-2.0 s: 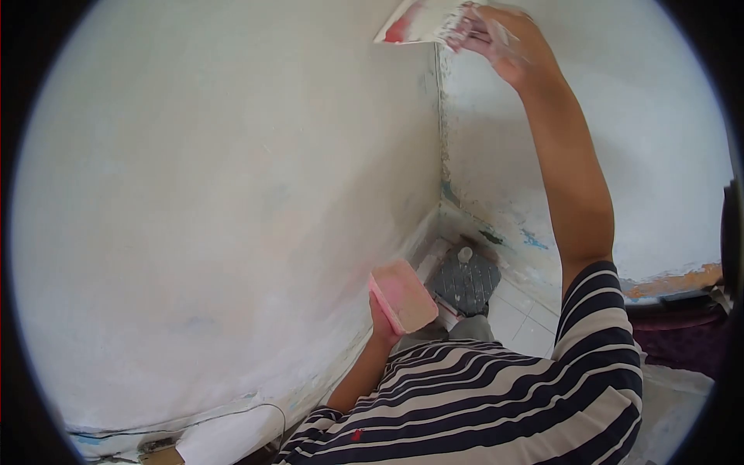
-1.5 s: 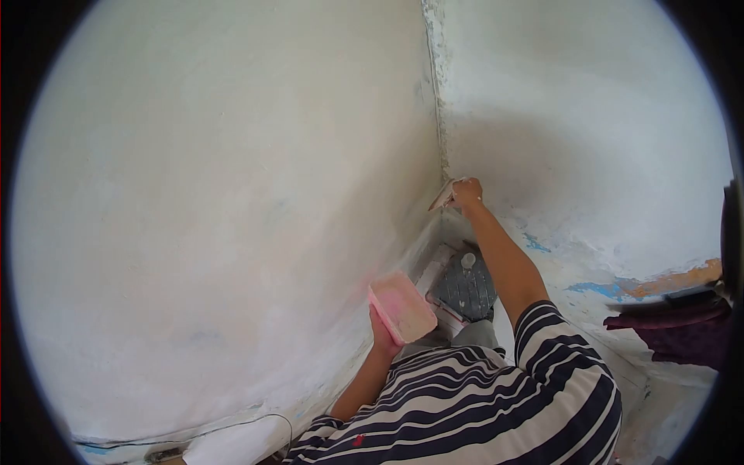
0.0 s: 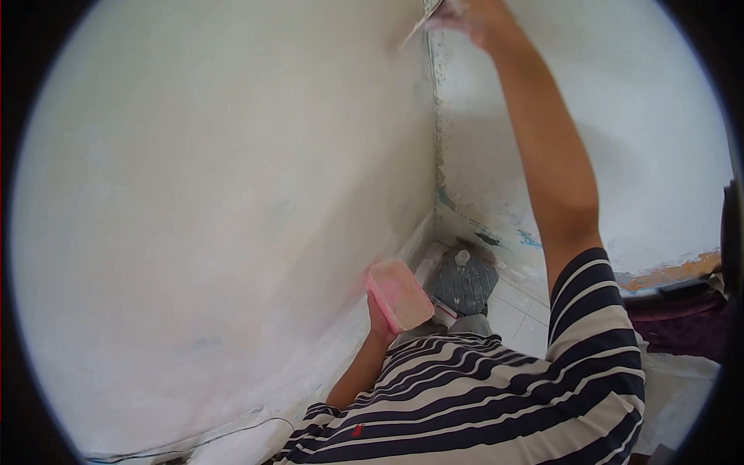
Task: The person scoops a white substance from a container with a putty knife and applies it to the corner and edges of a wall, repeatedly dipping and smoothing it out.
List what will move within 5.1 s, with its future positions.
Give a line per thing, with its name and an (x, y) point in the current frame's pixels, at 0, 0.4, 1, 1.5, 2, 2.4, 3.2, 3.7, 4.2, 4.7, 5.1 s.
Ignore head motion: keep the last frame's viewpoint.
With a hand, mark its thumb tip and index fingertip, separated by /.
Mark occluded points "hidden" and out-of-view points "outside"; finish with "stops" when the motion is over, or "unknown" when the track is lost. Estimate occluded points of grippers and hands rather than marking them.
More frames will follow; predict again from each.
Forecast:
wide red putty knife coated in white plaster: (423, 21) (447, 182) (427, 196) (403, 76) (448, 79) (433, 221) (421, 167) (400, 15) (431, 216) (413, 225) (404, 138)
pink plastic container: (400, 295) (400, 306) (391, 321) (404, 301) (402, 300) (400, 303) (396, 308) (398, 301) (398, 305) (390, 319) (396, 311)
left hand: (368, 287)/(394, 275) (369, 300)/(395, 289) (362, 316)/(385, 307) (372, 292)/(400, 283) (372, 291)/(399, 281) (368, 295)/(393, 285) (365, 300)/(389, 288) (367, 293)/(392, 280) (367, 297)/(392, 287) (360, 313)/(382, 302) (366, 302)/(391, 293)
right hand: (430, 11)/(432, 6) (464, 177)/(458, 180) (429, 183)/(432, 185) (414, 48)/(412, 54) (484, 70)/(473, 74) (441, 214)/(440, 216) (430, 153)/(427, 158) outside (441, 212)/(437, 213) (413, 222)/(417, 219) (417, 121)/(411, 127)

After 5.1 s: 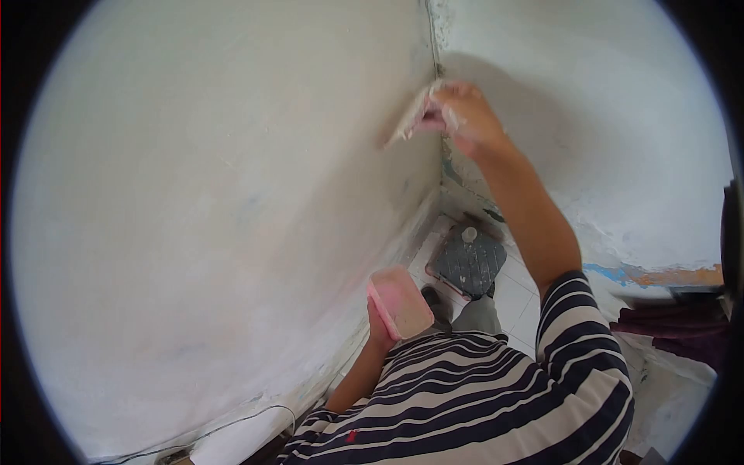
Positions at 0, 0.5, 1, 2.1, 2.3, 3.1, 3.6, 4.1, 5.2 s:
wide red putty knife coated in white plaster: (412, 115) (450, 161) (417, 196) (431, 228) (424, 199) (435, 46) (433, 198) (433, 79) (434, 204)
pink plastic container: (401, 303) (399, 303) (390, 316) (393, 313) (391, 314) (398, 305) (391, 319) (398, 307) (393, 312)
left hand: (369, 295)/(396, 283) (368, 296)/(393, 284) (360, 312)/(383, 299) (362, 303)/(388, 295) (361, 306)/(387, 297) (369, 294)/(395, 284) (363, 311)/(388, 302) (366, 298)/(392, 286) (362, 306)/(386, 294)
right hand: (428, 94)/(420, 101) (470, 160)/(466, 163) (420, 183)/(424, 185) (437, 228)/(439, 222) (425, 199)/(427, 196) (494, 42)/(478, 40) (440, 198)/(442, 195) (446, 66)/(441, 72) (439, 197)/(441, 194)

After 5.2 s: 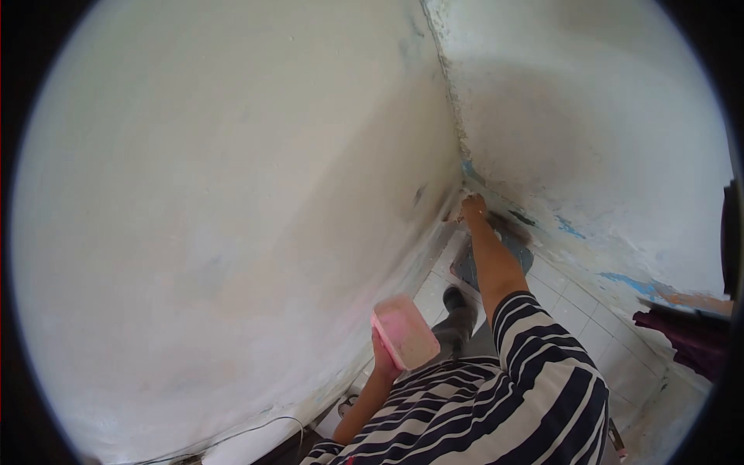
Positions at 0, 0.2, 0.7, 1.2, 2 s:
wide red putty knife coated in white plaster: (457, 207) (450, 196) (382, 87) (378, 7) (439, 201)
left hand: (374, 326)/(400, 312) (371, 330)/(397, 316) (376, 318)/(408, 304) (383, 312)/(414, 304) unknown
right hand: (462, 200)/(464, 196) (449, 186)/(452, 181) (391, 39)/(387, 47) outside (439, 192)/(441, 189)

